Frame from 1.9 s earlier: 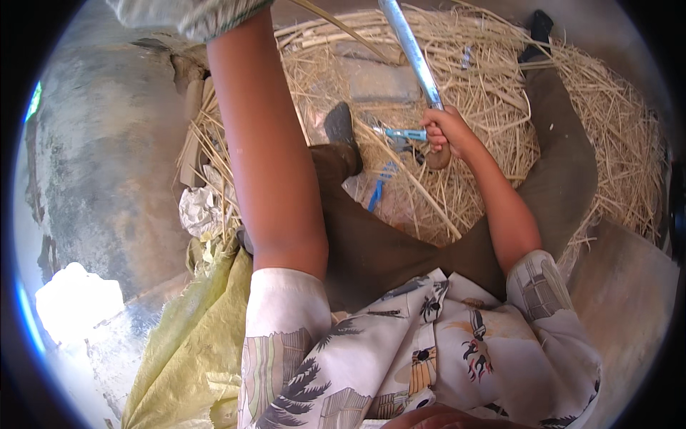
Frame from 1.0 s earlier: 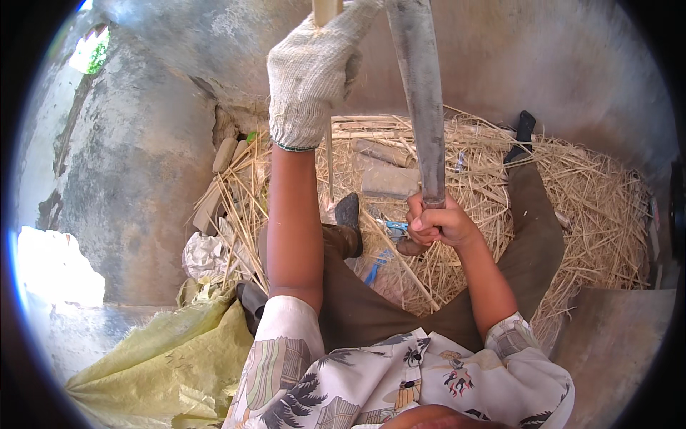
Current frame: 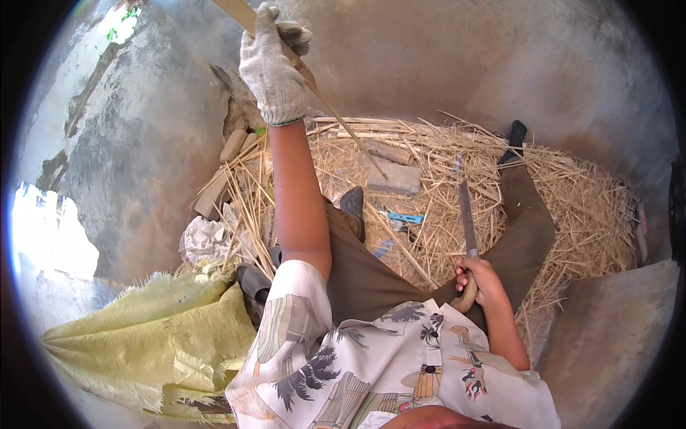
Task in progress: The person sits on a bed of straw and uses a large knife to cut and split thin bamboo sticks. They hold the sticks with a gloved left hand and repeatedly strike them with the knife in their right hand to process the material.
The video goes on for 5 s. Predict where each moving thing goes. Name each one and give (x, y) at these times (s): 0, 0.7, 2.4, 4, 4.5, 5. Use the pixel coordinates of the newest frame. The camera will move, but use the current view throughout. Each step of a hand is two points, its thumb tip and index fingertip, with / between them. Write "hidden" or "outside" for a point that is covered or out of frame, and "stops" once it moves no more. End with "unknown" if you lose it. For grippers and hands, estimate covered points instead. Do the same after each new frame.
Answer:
large knife with wooden handle: (469, 234) (473, 158) (573, 179) (584, 79) (488, 140) (458, 249)
thin bamboo stick: (313, 86) (433, 88) (521, 133) (509, 122) (502, 147) (520, 148)
right hand: (459, 260)/(459, 266) (445, 232)/(452, 240) (534, 225)/(530, 223) (585, 142)/(592, 150) (544, 189)/(550, 191) (517, 263)/(519, 264)

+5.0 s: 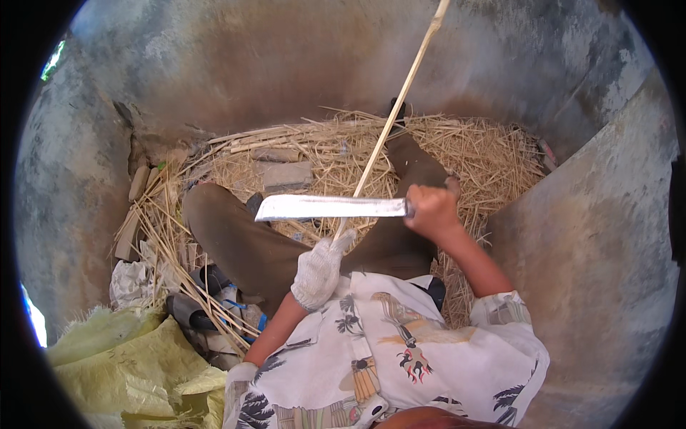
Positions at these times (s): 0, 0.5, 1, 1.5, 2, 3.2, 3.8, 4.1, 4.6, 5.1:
large knife with wooden handle: (352, 207) (449, 113) (482, 81) (379, 207) (374, 159) (333, 128) (291, 181) (295, 178) (307, 172) (304, 161)
thin bamboo stick: (392, 116) (423, 122) (400, 124) (426, 119) (409, 112) (262, 181) (314, 258) (330, 265) (157, 121) (217, 87)
left hand: (338, 254)/(349, 232) (336, 266)/(355, 241) (339, 274)/(349, 245) (340, 268)/(353, 244) (342, 264)/(349, 239) (194, 303)/(182, 265) (243, 276)/(228, 250) (352, 256)/(346, 237) (157, 70)/(171, 82) outside/(189, 10)
right hand: (413, 202)/(414, 201) (458, 142)/(463, 145) (487, 101)/(491, 106) (428, 178)/(436, 183) (429, 166)/(433, 164) (345, 174)/(354, 184) (317, 215)/(327, 220) (316, 212)/(325, 219) (325, 216)/(333, 219) (320, 202)/(329, 210)

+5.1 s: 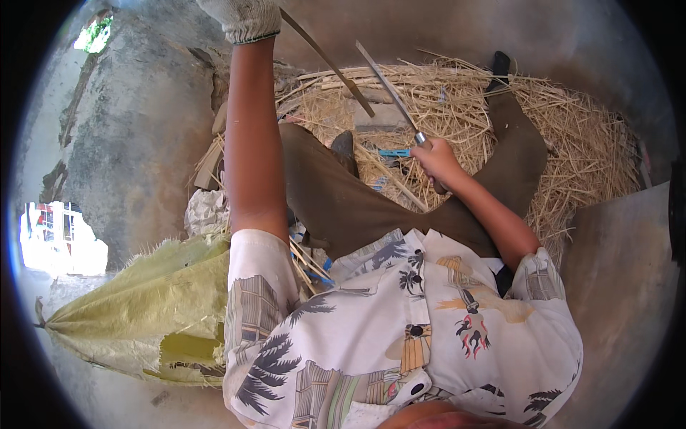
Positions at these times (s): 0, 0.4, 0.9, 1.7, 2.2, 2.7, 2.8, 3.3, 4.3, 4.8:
large knife with wooden handle: (400, 104) (370, 102) (385, 102) (373, 115) (398, 83) (373, 118) (393, 100) (368, 115) (374, 111) (376, 121)
thin bamboo stick: (295, 26) (309, 13) (323, 13) (298, 30) (290, 46) (278, 61) (282, 61) (283, 51) (288, 49) (295, 55)
left hand: outside outside outside outside outside/(238, 8) (197, 27)/(223, 41) (200, 24)/(228, 39) outside/(242, 19) outside/(245, 16) outside/(247, 14)
right hand: (412, 151)/(421, 161) (387, 145)/(396, 155) (390, 142)/(403, 145) (387, 154)/(392, 159) (389, 136)/(398, 142) (387, 166)/(397, 171) (386, 157)/(395, 164) (386, 171)/(394, 169) (388, 164)/(397, 161) (389, 164)/(396, 169)

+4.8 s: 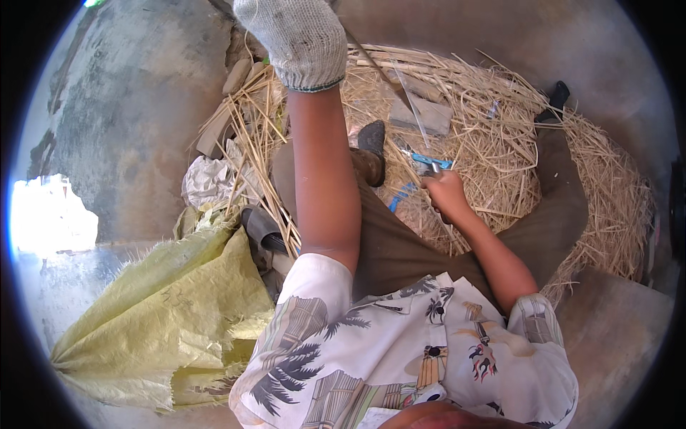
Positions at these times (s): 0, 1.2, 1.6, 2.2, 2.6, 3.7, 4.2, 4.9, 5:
large knife with wooden handle: (420, 129) (430, 117) (535, 145) (438, 118) (510, 143) (418, 133) (541, 114) (430, 134) (444, 124)
thin bamboo stick: (350, 39) (373, 50) (348, 35) (368, 25) (367, 32) (348, 44) (308, 52) (347, 50) (352, 51)
right hand: (424, 183)/(431, 189) (428, 190)/(437, 191) (454, 172)/(465, 184) (444, 183)/(451, 185) (444, 169)/(450, 181) (427, 213)/(430, 205) (492, 174)/(503, 179) (432, 189)/(441, 193) (434, 187)/(443, 193)

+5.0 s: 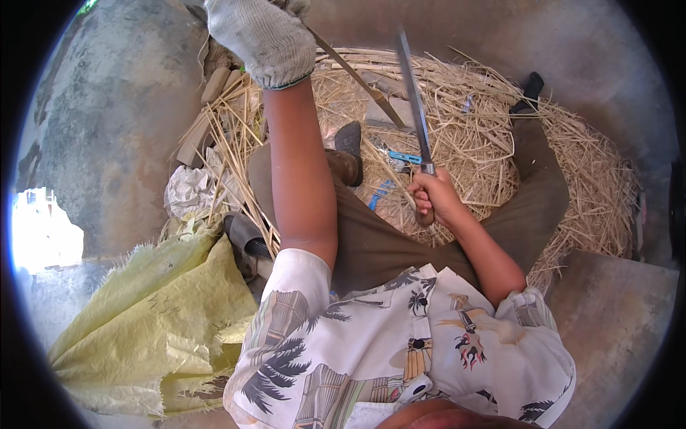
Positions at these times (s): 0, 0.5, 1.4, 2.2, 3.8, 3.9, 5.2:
large knife with wooden handle: (418, 118) (391, 137) (391, 125) (391, 121) (472, 84) stops
thin bamboo stick: (322, 44) (358, 70) (370, 44) (325, 30) (286, 56) (286, 57) (299, 62)
left hand: outside outside outside outside (137, 28)/(190, 50) (137, 30)/(190, 51) (164, 12)/(203, 42)
right hand: (412, 180)/(421, 185) (402, 195)/(409, 196) (404, 180)/(412, 184) (405, 181)/(413, 188) (459, 114)/(468, 122) stops

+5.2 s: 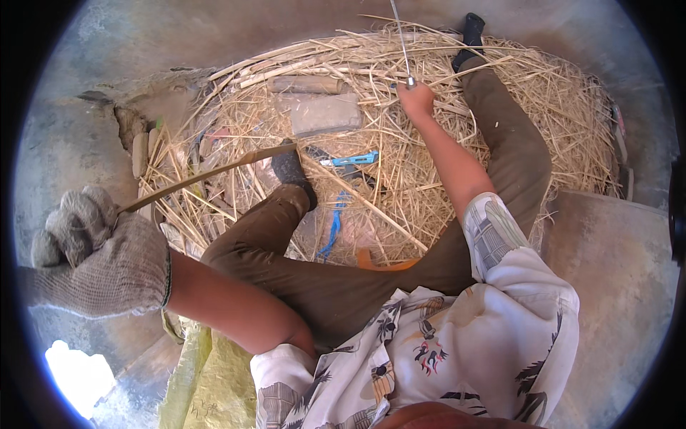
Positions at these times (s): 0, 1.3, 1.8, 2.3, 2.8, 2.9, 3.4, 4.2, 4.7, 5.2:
large knife with wooden handle: (404, 48) (368, 107) stops
thin bamboo stick: (166, 191) (173, 169) (170, 175) (172, 175) (157, 189) (149, 196) (134, 216) (130, 218) (129, 218) hidden
small blue and white packet: hidden hidden hidden (397, 67) (410, 115) (395, 148) (338, 162) (343, 194) (341, 210) (418, 146)
right hand: (399, 84)/(407, 90) (402, 95)/(401, 88) (404, 97)/(406, 91) (401, 71)/(406, 75) (419, 105)/(420, 110) (410, 130)/(412, 135) (356, 146)/(354, 147) (366, 177)/(365, 175) (365, 194)/(370, 189) (434, 132)/(435, 125)

